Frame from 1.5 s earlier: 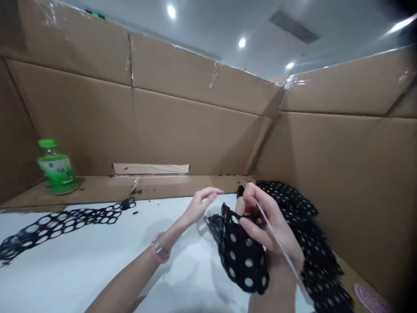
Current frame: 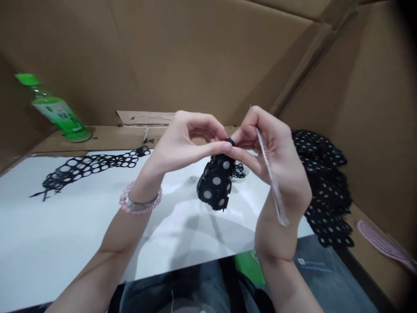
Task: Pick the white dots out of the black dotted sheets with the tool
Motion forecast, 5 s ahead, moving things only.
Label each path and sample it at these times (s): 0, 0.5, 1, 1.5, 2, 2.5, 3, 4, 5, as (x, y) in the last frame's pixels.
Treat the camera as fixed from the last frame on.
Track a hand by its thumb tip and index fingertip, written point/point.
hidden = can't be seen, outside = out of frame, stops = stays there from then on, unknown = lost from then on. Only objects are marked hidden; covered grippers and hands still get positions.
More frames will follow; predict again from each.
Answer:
black sheet with white dots: (216, 178) (239, 161) (253, 176) (237, 166) (234, 167) (214, 155) (209, 164) (201, 156) (202, 153)
long red and clear picking tool: (270, 174) (298, 154) (307, 164) (292, 158) (276, 152) (276, 152) (278, 147) (293, 122) (280, 128)
left hand: (238, 146)/(230, 143) (222, 122)/(219, 127) (233, 156)/(231, 161) (242, 134)/(231, 142) (243, 131)/(238, 136) (232, 122)/(224, 127) (233, 133)/(224, 142) (208, 123)/(205, 129) (213, 110)/(208, 119)
right hand: (223, 155)/(255, 146) (250, 139)/(283, 136) (249, 154)/(274, 144) unknown

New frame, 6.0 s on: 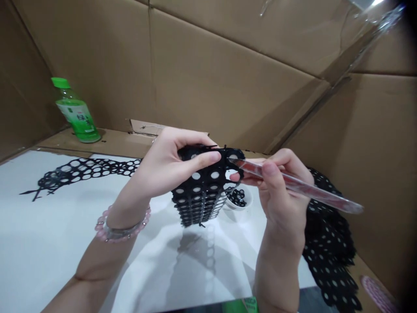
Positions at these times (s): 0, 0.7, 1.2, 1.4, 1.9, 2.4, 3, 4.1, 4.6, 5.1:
black sheet with white dots: (202, 187) (206, 188) (200, 192) (218, 195) (194, 194) (222, 210) (229, 196) (298, 212) (240, 205) (199, 189)
long red and clear picking tool: (295, 184) (271, 179) (270, 180) (285, 189) (267, 197) (287, 205) (304, 187) (407, 210) (307, 193) (283, 161)
small black-rimmed white dot: hidden hidden hidden hidden (225, 158) (241, 161) (234, 151) hidden hidden hidden
left hand: (224, 154)/(219, 161) (219, 155)/(221, 162) (218, 142)/(209, 155) (222, 143)/(214, 158) (232, 158)/(219, 169) (241, 168)/(241, 171) (239, 143)/(233, 152) (250, 183)/(252, 178) (255, 185)/(237, 186) (218, 155)/(211, 164)
right hand: (265, 161)/(266, 174) (250, 163)/(245, 178) (266, 159)/(248, 172) (270, 160)/(254, 176) (229, 167)/(257, 179) (238, 165)/(271, 183) (254, 163)/(290, 170) (329, 173)/(378, 189) (258, 169)/(290, 172) (278, 144)/(266, 141)

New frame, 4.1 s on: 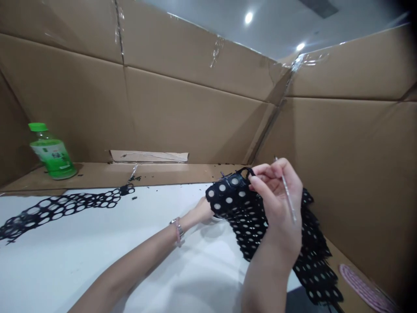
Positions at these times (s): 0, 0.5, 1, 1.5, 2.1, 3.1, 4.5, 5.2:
black sheet with white dots: (238, 207) (199, 211) (163, 203) (146, 202) (159, 210) (155, 207) (154, 207) (149, 210)
long red and clear picking tool: (286, 191) (239, 192) (223, 172) (185, 186) (209, 193) (219, 219) (215, 192) (226, 224)
left hand: (222, 193)/(225, 188) (207, 193)/(199, 196) (176, 175)/(173, 182) (164, 174)/(158, 180) (159, 169)/(149, 186) (158, 170)/(147, 186) (149, 160)/(137, 178) (145, 167)/(138, 185)
right hand: (250, 176)/(275, 182) (207, 181)/(230, 179) (216, 161)/(212, 160) (183, 185)/(186, 196) (188, 184)/(189, 200) (181, 191)/(178, 205) (195, 180)/(195, 198) (181, 194)/(188, 209)

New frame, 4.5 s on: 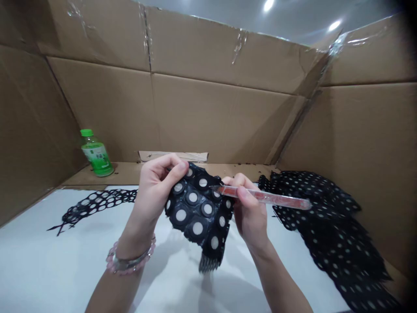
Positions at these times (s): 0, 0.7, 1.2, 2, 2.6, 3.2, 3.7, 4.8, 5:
black sheet with white dots: (199, 209) (196, 211) (208, 216) (210, 212) (212, 217) (209, 213) (200, 215) (210, 221) (207, 218)
long red and clear picking tool: (261, 197) (279, 232) (277, 209) (269, 203) (270, 203) (267, 249) (262, 196) (286, 222) (272, 247)
left hand: (191, 162)/(182, 179) (189, 169)/(184, 186) (199, 172)/(189, 185) (212, 189)/(213, 186) (208, 186)/(198, 193) (206, 188)/(200, 195) (198, 174)/(192, 177) (208, 194)/(194, 203) (208, 193)/(196, 199)
right hand: (238, 183)/(237, 201) (222, 196)/(231, 213) (233, 187)/(238, 206) (237, 192)/(242, 208) (239, 192)/(242, 210) (227, 204)/(230, 222) (239, 189)/(247, 203) (230, 199)/(235, 216) (226, 205)/(229, 221)

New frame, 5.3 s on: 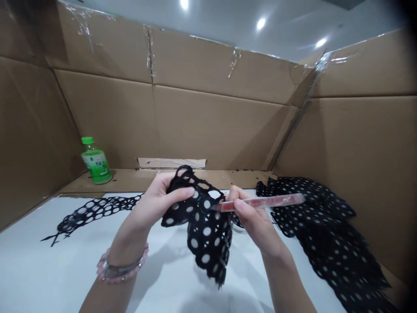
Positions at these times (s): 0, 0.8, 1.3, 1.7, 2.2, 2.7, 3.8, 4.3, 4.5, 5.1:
black sheet with white dots: (203, 223) (200, 235) (196, 227) (200, 229) (202, 228) (202, 224) (199, 238) (195, 237) (195, 230) (198, 228)
long red and clear picking tool: (258, 203) (274, 216) (264, 211) (274, 217) (280, 244) (259, 199) (259, 203) (279, 222) (282, 260) (258, 201)
left hand: (196, 189)/(185, 194) (203, 219)/(198, 201) (203, 202)/(195, 198) (204, 203)/(198, 199) (203, 198)/(196, 201) (198, 199)/(189, 192) (203, 220)/(194, 217) (201, 215)/(195, 209) (203, 215)/(196, 212) (198, 202)/(194, 193)
right hand: (235, 197)/(241, 216) (239, 211)/(248, 231) (235, 201)/(241, 222) (230, 205)/(238, 226) (224, 209)/(233, 229) (234, 201)/(244, 216) (234, 200)/(242, 219) (229, 209)/(237, 229) (221, 217)/(228, 237) (235, 196)/(237, 214)

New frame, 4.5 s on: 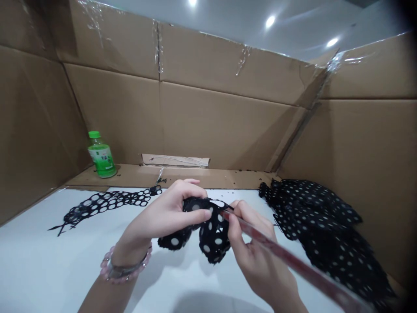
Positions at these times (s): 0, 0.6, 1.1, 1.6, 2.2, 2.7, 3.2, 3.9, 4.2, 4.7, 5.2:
black sheet with white dots: (202, 228) (205, 226) (213, 235) (215, 239) (215, 236) (204, 239) (206, 241) (205, 243) (207, 244) (202, 237) (198, 225)
long red and clear picking tool: (293, 263) (267, 202) (276, 212) (297, 265) (289, 214) (286, 213) (279, 215) (294, 228) (293, 227) (263, 270) (271, 212)
left hand: (210, 213)/(203, 210) (205, 200)/(200, 191) (211, 209)/(197, 199) (209, 212)/(197, 213) (208, 208)/(194, 210) (218, 215)/(210, 206) (206, 214)/(200, 205) (212, 214)/(207, 213) (209, 214)/(208, 205) (210, 215)/(202, 223) (202, 200)/(200, 193)
right hand: (228, 216)/(235, 237) (244, 195)/(245, 214) (244, 202)/(248, 223) (233, 217)/(240, 237) (254, 204)/(259, 226) (255, 207)/(258, 227) (244, 207)/(247, 229) (252, 209)/(254, 233) (249, 208)/(254, 233) (229, 228)/(230, 249) (247, 204)/(250, 227)

